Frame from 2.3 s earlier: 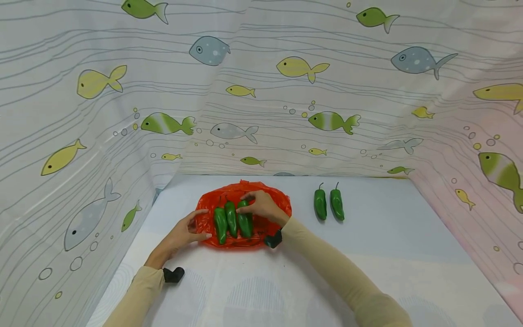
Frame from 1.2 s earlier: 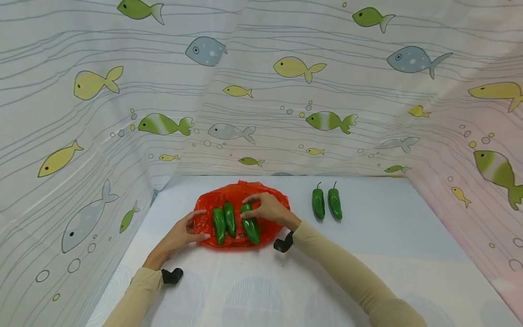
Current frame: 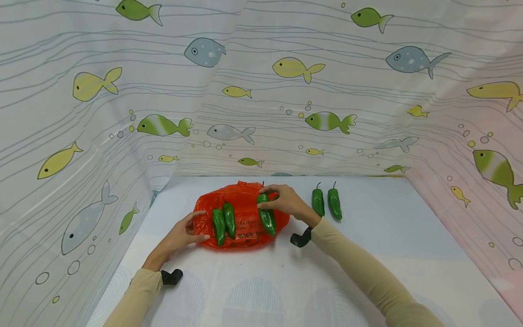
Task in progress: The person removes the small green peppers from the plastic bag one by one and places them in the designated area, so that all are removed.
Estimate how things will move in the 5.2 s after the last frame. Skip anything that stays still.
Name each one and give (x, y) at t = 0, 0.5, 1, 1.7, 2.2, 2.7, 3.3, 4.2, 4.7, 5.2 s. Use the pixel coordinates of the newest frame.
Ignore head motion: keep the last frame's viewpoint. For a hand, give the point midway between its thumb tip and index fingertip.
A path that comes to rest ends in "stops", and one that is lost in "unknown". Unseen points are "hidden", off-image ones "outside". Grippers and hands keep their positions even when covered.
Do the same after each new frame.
small green pepper: (266, 214) (277, 210) (287, 207) (304, 205) (316, 203) (326, 205) (338, 203) (348, 205) stops
right hand: (254, 201) (265, 196) (276, 193) (295, 190) (308, 188) (319, 190) (331, 188) (341, 191) stops

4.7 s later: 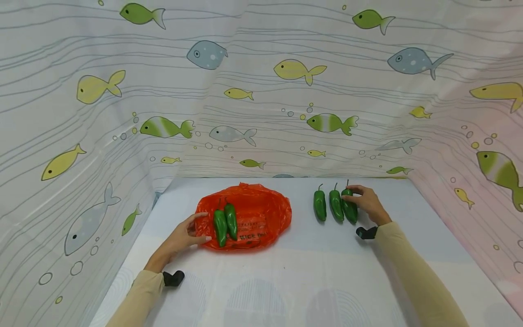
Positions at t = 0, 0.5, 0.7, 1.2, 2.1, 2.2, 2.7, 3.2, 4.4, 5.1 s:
right hand: (342, 193) (342, 193) (343, 193) (344, 189) (309, 184) (303, 185) (276, 193) (253, 200) (225, 207) (221, 209)

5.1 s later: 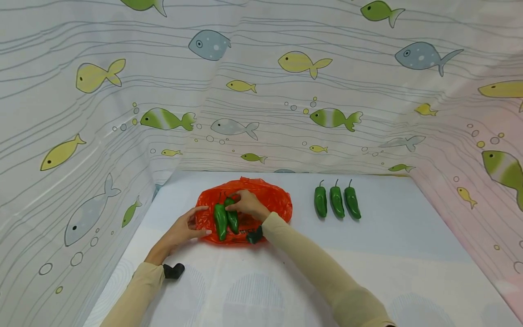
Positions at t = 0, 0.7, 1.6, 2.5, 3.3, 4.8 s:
small green pepper: (232, 216) (232, 217) (235, 216) (243, 215) (249, 215) (269, 204)
right hand: (222, 204) (221, 204) (224, 201) (232, 200) (239, 199) (261, 189)

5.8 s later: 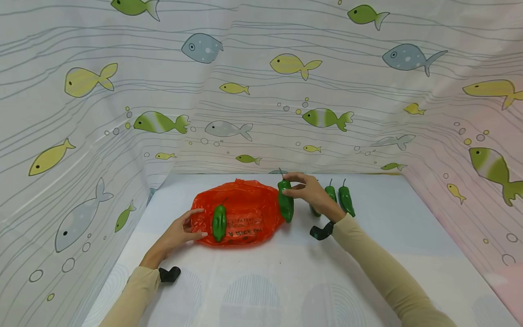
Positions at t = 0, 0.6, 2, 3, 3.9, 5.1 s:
small green pepper: (286, 202) (300, 203) (341, 200) (361, 201) stops
right hand: (279, 186) (294, 188) (338, 184) (356, 185) (355, 188) (354, 180)

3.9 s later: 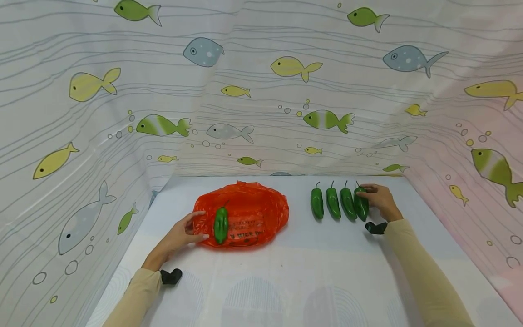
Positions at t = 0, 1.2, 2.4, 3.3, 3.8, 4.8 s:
right hand: (357, 190) (355, 181) (309, 179) (273, 190) (251, 200) (218, 218)

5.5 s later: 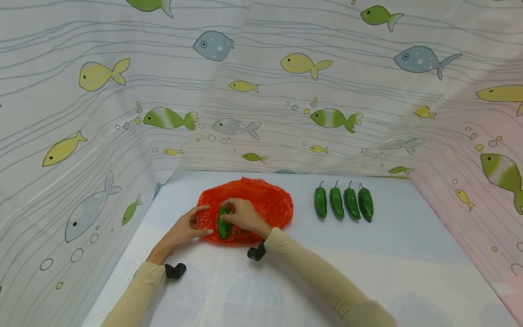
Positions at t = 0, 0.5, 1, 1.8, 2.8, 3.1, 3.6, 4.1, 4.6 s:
small green pepper: (224, 223) (224, 221) (223, 220) (222, 220) (222, 220) (224, 219) (229, 216) (234, 215) (239, 214)
right hand: (216, 213) (220, 206) (218, 206) (215, 207) (213, 208) (214, 206) (218, 203) (222, 202) (227, 200)

